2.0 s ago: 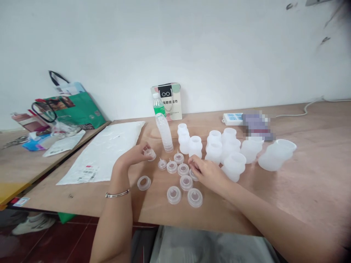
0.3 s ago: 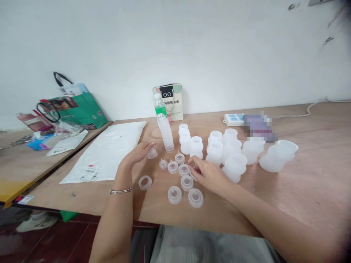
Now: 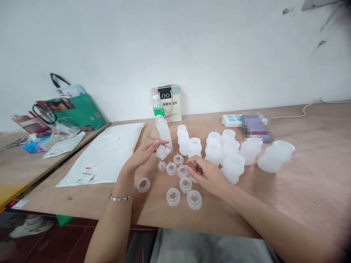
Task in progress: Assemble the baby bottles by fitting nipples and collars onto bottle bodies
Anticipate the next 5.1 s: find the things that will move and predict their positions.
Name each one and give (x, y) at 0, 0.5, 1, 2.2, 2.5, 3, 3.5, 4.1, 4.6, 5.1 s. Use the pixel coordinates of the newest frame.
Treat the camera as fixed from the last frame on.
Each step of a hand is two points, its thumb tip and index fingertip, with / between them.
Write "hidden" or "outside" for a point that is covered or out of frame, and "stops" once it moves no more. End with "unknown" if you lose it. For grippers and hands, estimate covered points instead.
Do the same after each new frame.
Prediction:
clear screw collar: (163, 152) (188, 157) (191, 159) (151, 154) stops
left hand: (160, 141)/(169, 143) (183, 149)/(195, 147) (176, 152)/(179, 151) (149, 149)/(149, 149) (152, 147)/(151, 148) (143, 135)/(145, 141) (137, 137)/(138, 136) (142, 137)/(142, 137) (144, 137)/(146, 140) (145, 138)/(147, 140)
right hand: (186, 167)/(188, 167) (187, 168)/(190, 153) (188, 168)/(191, 153) (269, 170)/(248, 153) (252, 170)/(234, 157) (199, 214)/(193, 209) (188, 215)/(193, 213) outside/(194, 242) outside/(202, 262) (194, 188)/(193, 195)

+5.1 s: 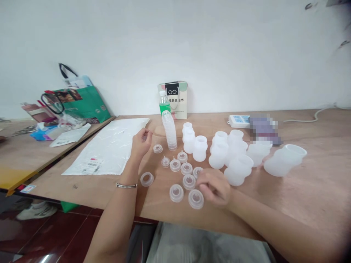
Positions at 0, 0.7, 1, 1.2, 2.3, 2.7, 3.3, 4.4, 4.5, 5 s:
clear silicone nipple: (166, 162) (166, 162) (166, 162) (166, 162) (166, 162) (166, 162) (166, 162) (196, 160) (192, 156) (165, 170)
clear collar with nipple: (196, 199) (191, 191) (190, 185) stops
tall stack of clear collars: (170, 131) (170, 131) (170, 131) (170, 131) (174, 126) hidden hidden (172, 124) stops
left hand: (151, 132)/(152, 135) (150, 132)/(152, 136) (164, 157)/(160, 159) (162, 158)/(161, 158) (177, 136)/(172, 129) unknown
right hand: (201, 185)/(198, 192) (187, 194)/(192, 191) (186, 190)/(185, 182) (186, 193)/(184, 182) (189, 191)/(186, 184) (190, 192)/(185, 185) (189, 192)/(185, 184) (194, 171)/(195, 154) (195, 169)/(194, 155) (195, 170)/(196, 161)

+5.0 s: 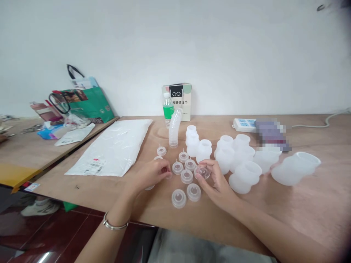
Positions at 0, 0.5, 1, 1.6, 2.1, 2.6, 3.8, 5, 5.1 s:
clear screw collar: (158, 159) (158, 161) (201, 159) (188, 154) (207, 168) (203, 161) (206, 168) (159, 162) (159, 162)
clear silicone nipple: (203, 172) (211, 170) (204, 162) (209, 165) (207, 168) (204, 161) (206, 167) (159, 160) (159, 160)
left hand: (170, 171)/(168, 172) (161, 162)/(158, 159) (206, 173)/(204, 153) (185, 165)/(185, 147) (207, 180)/(208, 162) (200, 169)/(205, 157) (198, 168)/(202, 168) (159, 157)/(157, 158) (156, 161)/(153, 159)
right hand: (199, 176)/(200, 166) (203, 172)/(205, 167) (208, 160)/(201, 155) (203, 167)/(205, 162) (203, 168)/(206, 162) (207, 160)/(203, 159) (210, 169)/(201, 158) (204, 167)/(199, 168) (204, 166)/(200, 168)

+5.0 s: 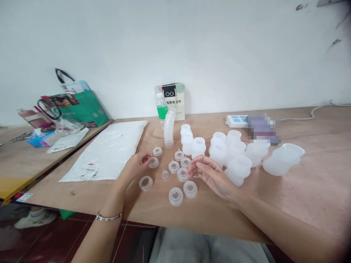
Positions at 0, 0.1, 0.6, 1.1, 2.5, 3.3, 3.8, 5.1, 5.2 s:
clear collar ring: (146, 183) (146, 183) (159, 172) (168, 176) (189, 165) (190, 165) (195, 165) (201, 172) (196, 174)
clear silicone nipple: (165, 175) (165, 175) (165, 175) (165, 175) (189, 164) (188, 164) (190, 165) (205, 169) (202, 172)
frosted baby bottle body: (199, 147) (199, 147) (199, 147) (199, 147) (199, 147) (199, 147) (199, 147) (177, 177) (175, 179)
left hand: (154, 158)/(153, 159) (152, 162)/(149, 160) (162, 174)/(163, 163) (165, 173)/(167, 176) (186, 160)/(184, 162) (181, 162)/(181, 163) (170, 157)/(179, 155) (187, 184)/(202, 171) (186, 186)/(202, 173)
right hand: (197, 164)/(193, 165) (197, 163)/(194, 166) (196, 166)/(191, 168) (194, 168)/(190, 171) (190, 172)/(189, 159) (195, 170)/(190, 158) (195, 171)/(194, 159) (202, 181)/(205, 161) (198, 184)/(198, 160)

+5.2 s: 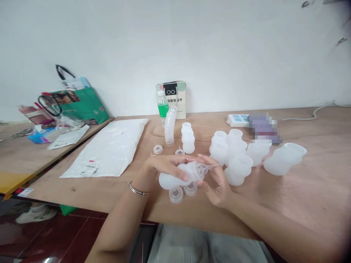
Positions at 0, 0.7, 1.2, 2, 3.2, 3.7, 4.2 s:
clear collar ring: (197, 171) (194, 168) (193, 166) (193, 168) (194, 167) (202, 159) (140, 124)
clear silicone nipple: (202, 169) (199, 168) (197, 163) (198, 167) (199, 167) (205, 157) (139, 121)
frosted baby bottle body: (175, 176) (176, 172) (176, 171) (175, 172) (179, 170) (192, 162) (144, 134)
left hand: (187, 183)/(203, 171) (183, 187)/(198, 166) (184, 186)/(193, 165) (184, 190)/(193, 163) (186, 190)/(197, 160) (203, 178)/(208, 146) (148, 127)/(139, 123)
right hand: (198, 182)/(199, 158) (200, 175)/(204, 153) (202, 167)/(205, 149) (192, 178)/(196, 155) (192, 175)/(202, 156) (199, 169)/(211, 151) (193, 169)/(195, 155)

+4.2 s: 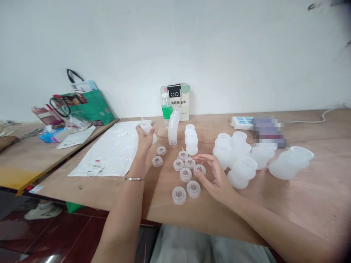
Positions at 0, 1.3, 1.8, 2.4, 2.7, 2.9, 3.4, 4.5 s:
clear collar ring: (145, 126) (154, 130) stops
clear silicone nipple: (144, 122) (153, 127) stops
clear collar with nipple: (194, 189) (194, 190) (191, 181) (199, 170) (195, 176) (195, 177) (198, 176) (197, 170)
frosted baby bottle body: (148, 135) (157, 138) stops
frosted baby bottle body: (191, 144) (194, 144) (176, 129) (176, 174) (171, 182) (170, 183) (173, 181) (180, 176)
left hand: (153, 128)/(144, 125) (195, 149)/(190, 140) (173, 131)/(162, 121) (179, 185)/(193, 177) (178, 186)/(189, 185) (176, 182)/(187, 184) (182, 189)/(189, 184) (182, 190)/(197, 178)
right hand: (197, 170)/(198, 157) (189, 201)/(191, 188) (189, 192)/(187, 177) (197, 181)/(206, 162) (195, 186)/(196, 170) (197, 186)/(193, 173) (197, 185)/(199, 162) (197, 177)/(203, 153)

